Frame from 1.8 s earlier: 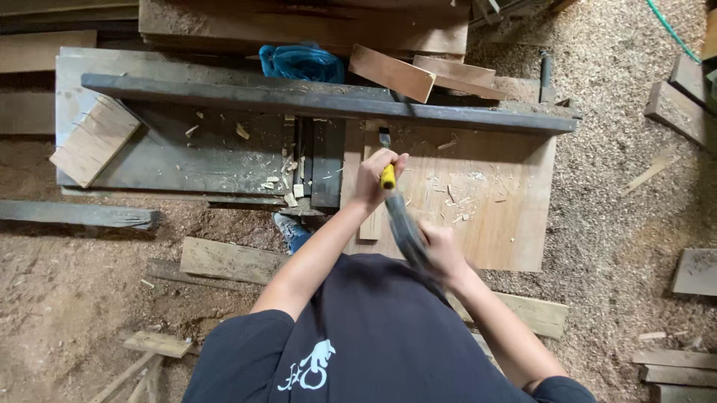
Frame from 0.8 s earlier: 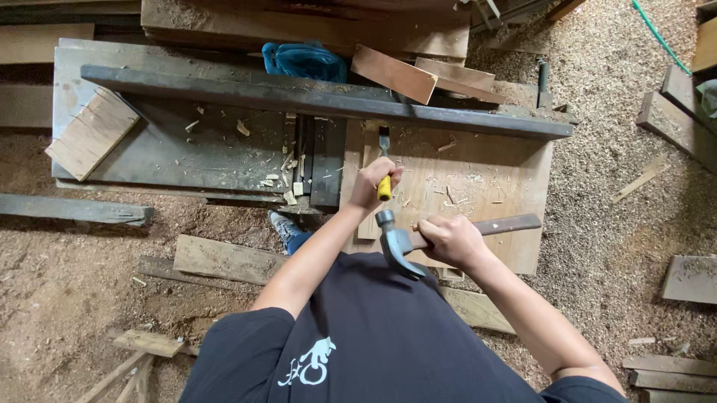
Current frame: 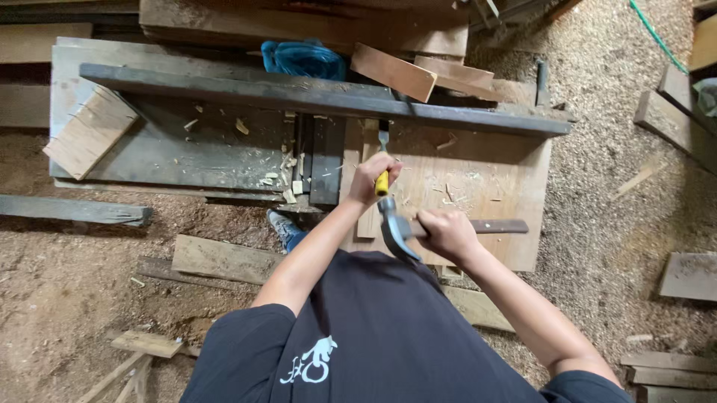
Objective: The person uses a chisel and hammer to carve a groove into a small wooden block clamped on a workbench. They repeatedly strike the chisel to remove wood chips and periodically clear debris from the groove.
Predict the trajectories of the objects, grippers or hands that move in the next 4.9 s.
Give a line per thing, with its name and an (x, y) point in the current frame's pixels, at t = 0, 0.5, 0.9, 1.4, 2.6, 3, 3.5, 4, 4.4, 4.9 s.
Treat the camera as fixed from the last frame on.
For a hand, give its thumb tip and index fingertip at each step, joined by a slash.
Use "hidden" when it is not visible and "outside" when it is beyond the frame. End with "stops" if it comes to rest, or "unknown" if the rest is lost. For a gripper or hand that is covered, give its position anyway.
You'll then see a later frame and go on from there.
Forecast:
yellow-handled chisel: (382, 168) (390, 182) (393, 170) (392, 163) (384, 172) (383, 177) (385, 172) stops
left hand: (400, 166)/(392, 168) (409, 183)/(403, 182) (414, 164)/(402, 168) (409, 153)/(400, 163) (402, 167)/(393, 174) (401, 173)/(391, 181) (404, 167)/(393, 174) stops
right hand: (417, 227)/(424, 223) (420, 244)/(429, 239) (417, 239)/(429, 236) (417, 229)/(425, 228) (412, 240)/(422, 237) (422, 243)/(429, 241) (413, 241)/(423, 238) (410, 235)/(421, 232) (409, 240)/(419, 229) (406, 238)/(417, 228)

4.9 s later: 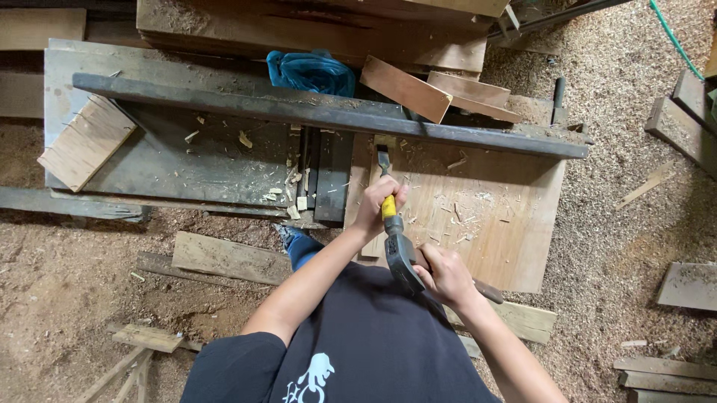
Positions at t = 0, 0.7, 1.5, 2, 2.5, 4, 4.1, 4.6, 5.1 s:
claw hammer with wooden handle: (420, 260) (414, 260) (413, 267) (409, 265) (419, 267) (417, 262) (411, 261) (425, 274) (419, 258)
left hand: (406, 188)/(396, 196) (401, 191)/(392, 197) (400, 184)/(389, 194) (398, 189)/(389, 195) (404, 192)/(393, 198) (407, 195)/(397, 200) (406, 193)/(396, 198) (413, 202)/(403, 206) (409, 192)/(400, 197)
right hand: (409, 265)/(420, 254) (405, 264)/(417, 260) (404, 270)/(412, 261) (399, 268)/(410, 264) (413, 271)/(421, 265) (409, 263)/(420, 262) (406, 263)/(418, 261) (418, 278)/(427, 270) (415, 261)/(425, 262)

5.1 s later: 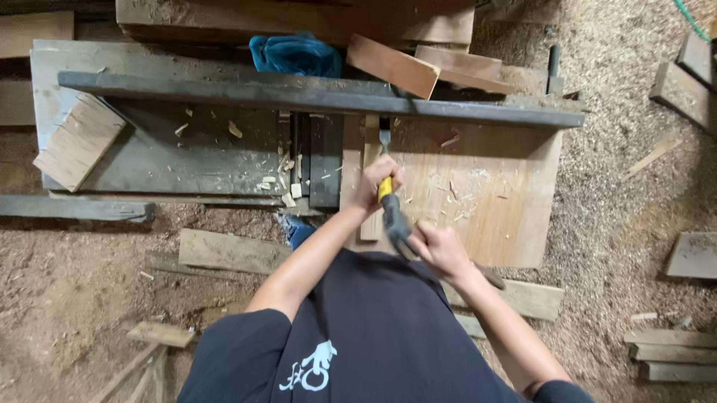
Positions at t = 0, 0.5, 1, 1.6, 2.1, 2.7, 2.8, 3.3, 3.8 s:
yellow-handled chisel: (384, 171) (388, 181) (390, 172) (386, 173) (384, 173) (378, 175) (379, 172) (384, 174) (419, 215)
claw hammer with wooden handle: (418, 240) (425, 251) (423, 242) (415, 246) (417, 247) (416, 245) (416, 246) (417, 245) (459, 241)
left hand: (404, 174)/(396, 180) (406, 184)/(398, 188) (407, 166)/(396, 174) (401, 171)/(394, 178) (399, 172)/(392, 177) (398, 174)/(389, 180) (397, 167)/(388, 176) (401, 180)/(389, 182) (441, 215)/(430, 207)
right hand: (414, 243)/(424, 243) (418, 253)/(430, 255) (412, 241)/(424, 244) (405, 249)/(416, 243) (406, 246)/(418, 243) (410, 249)/(421, 242) (408, 249)/(419, 243) (409, 249)/(421, 245) (428, 235)/(445, 205)

